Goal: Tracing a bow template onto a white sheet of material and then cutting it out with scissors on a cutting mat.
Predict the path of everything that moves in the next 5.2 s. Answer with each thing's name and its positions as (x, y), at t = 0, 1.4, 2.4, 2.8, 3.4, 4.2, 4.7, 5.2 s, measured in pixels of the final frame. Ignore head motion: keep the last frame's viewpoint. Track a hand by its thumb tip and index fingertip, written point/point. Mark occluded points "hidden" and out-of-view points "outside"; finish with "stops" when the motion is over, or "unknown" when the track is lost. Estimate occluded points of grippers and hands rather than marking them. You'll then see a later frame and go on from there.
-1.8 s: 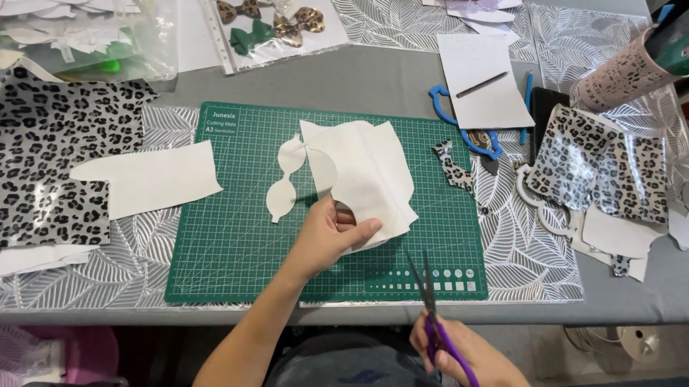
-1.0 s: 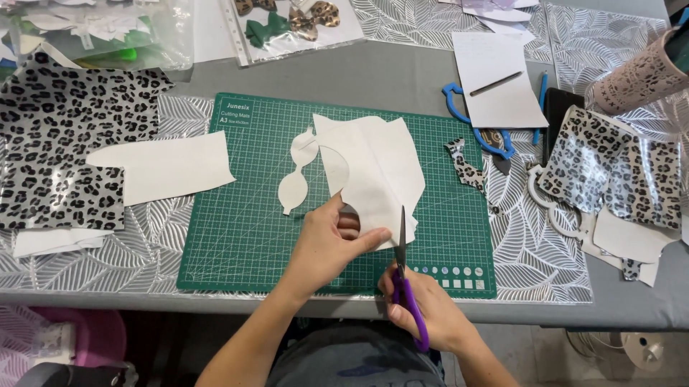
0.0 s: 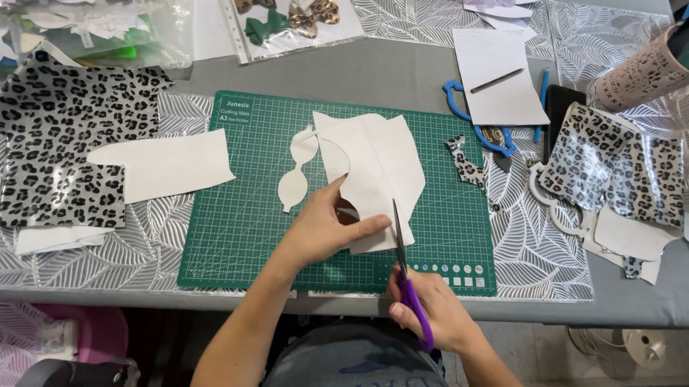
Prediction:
purple-handled scissors: (404, 272) (418, 282) (413, 277) (414, 280) (414, 280) (417, 284) stops
white sheet with leopard-print reverse: (368, 187) (372, 178) (364, 198) (363, 205) (367, 212) (368, 214) (371, 208) (371, 207)
left hand: (388, 220)/(374, 200) (394, 234)/(382, 217) (393, 246)/(378, 230) (391, 248)/(378, 224) (391, 252)/(375, 220) (391, 256)/(373, 224) (399, 244)/(379, 216) (396, 247)/(377, 223)
right hand: (387, 304)/(401, 306) (417, 316)/(404, 314) (405, 313)/(395, 307) (414, 320)/(396, 314) (406, 317)/(393, 313) (405, 321)/(405, 323) (410, 316)/(404, 312) (409, 317)/(409, 322)

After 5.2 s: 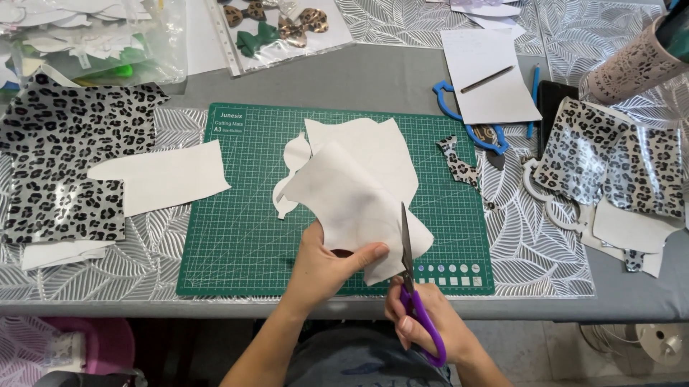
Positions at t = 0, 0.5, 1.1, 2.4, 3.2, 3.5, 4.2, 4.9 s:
purple-handled scissors: (409, 279) (407, 280) (408, 283) (409, 272) (399, 264) (397, 262) (401, 268) (401, 258)
left hand: (384, 248)/(366, 225) (385, 249)/(372, 221) (381, 251)/(370, 223) (385, 235)/(366, 220) (381, 232)/(337, 215) (379, 232)/(337, 218) (375, 236)/(367, 203) (372, 224)/(366, 189)
right hand: (398, 318)/(401, 323) (399, 315)/(398, 314) (399, 323)/(404, 324) (406, 309)/(410, 312) (403, 297)/(393, 306) (399, 297)/(393, 304) (400, 306)/(409, 310) (404, 301)/(405, 297)

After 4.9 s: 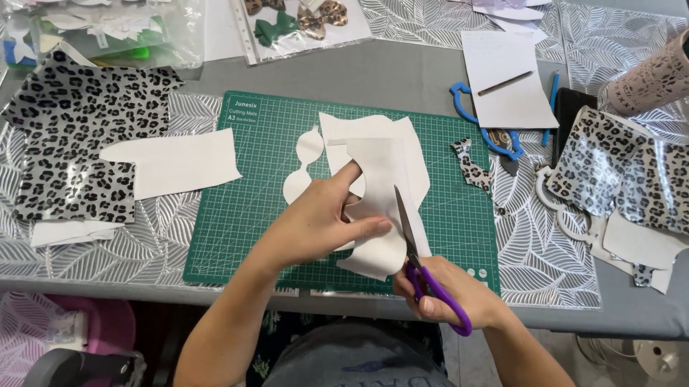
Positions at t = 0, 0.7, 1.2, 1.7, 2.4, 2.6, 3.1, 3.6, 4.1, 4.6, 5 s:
purple-handled scissors: (415, 260) (419, 269) (417, 267) (419, 271) (410, 278) (402, 280) (393, 286) (396, 286) (397, 287) (397, 288) (404, 283)
white sheet with leopard-print reverse: (382, 206) (383, 211) (388, 215) (383, 217) (375, 221) (370, 227) (366, 235) (368, 236) (368, 239) (365, 239) (376, 231)
left hand: (388, 225)/(382, 188) (384, 234)/(393, 168) (392, 241)/(391, 194) (392, 247)/(379, 205) (380, 235)/(377, 200) (377, 242)/(375, 198) (372, 252)/(354, 230) (373, 255)/(361, 220) (375, 257)/(363, 223) (376, 250)/(353, 246) (376, 229)/(372, 196)
right hand: (417, 304)/(415, 300) (421, 313)/(429, 304) (427, 316)/(428, 304) (421, 317)/(430, 308) (406, 316)/(413, 313) (393, 313)/(396, 324) (382, 320)/(378, 325) (385, 320)/(380, 333) (380, 322)/(381, 331) (385, 322)/(388, 329) (394, 314)/(381, 317)

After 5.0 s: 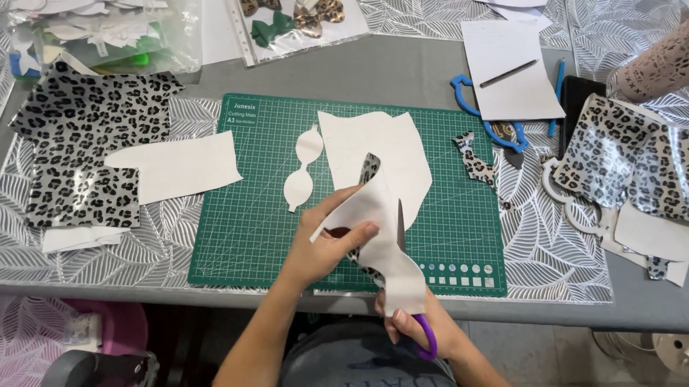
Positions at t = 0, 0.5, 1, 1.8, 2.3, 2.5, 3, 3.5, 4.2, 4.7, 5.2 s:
purple-handled scissors: (405, 279) (399, 282) (392, 281) (391, 282) (391, 282) (392, 282) (395, 282) (395, 280) (403, 277) (398, 251) (400, 243)
white sheet with leopard-print reverse: (375, 228) (370, 233) (370, 234) (368, 237) (367, 238) (368, 238) (365, 236) (366, 236) (364, 235) (377, 216) (377, 209)
left hand: (374, 226)/(369, 193) (375, 238)/(363, 201) (373, 239)/(358, 203) (372, 247)/(360, 206) (372, 250)/(357, 205) (371, 249)/(357, 206) (368, 249)/(353, 202) (377, 239)/(360, 191) (375, 236)/(361, 198) (384, 200)/(355, 245) (388, 199)/(354, 247)
right hand: (394, 311)/(382, 314) (388, 319)/(386, 318) (381, 315)/(371, 315) (382, 316)/(371, 315) (381, 318)/(374, 318) (381, 318)/(374, 319) (380, 317)/(378, 320) (386, 317)/(378, 315) (387, 316)/(395, 331) (372, 277)/(376, 274) (371, 281)/(375, 292)

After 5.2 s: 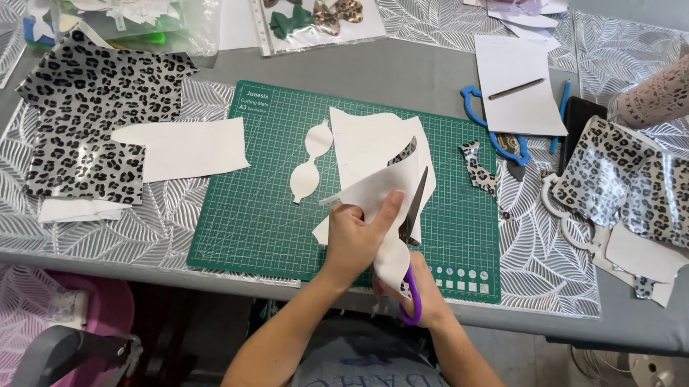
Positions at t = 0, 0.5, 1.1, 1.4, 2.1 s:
right hand: (376, 277)/(376, 289) (391, 295)/(385, 300) (395, 285)/(413, 285) (389, 287)/(403, 286) (386, 283)/(387, 295)

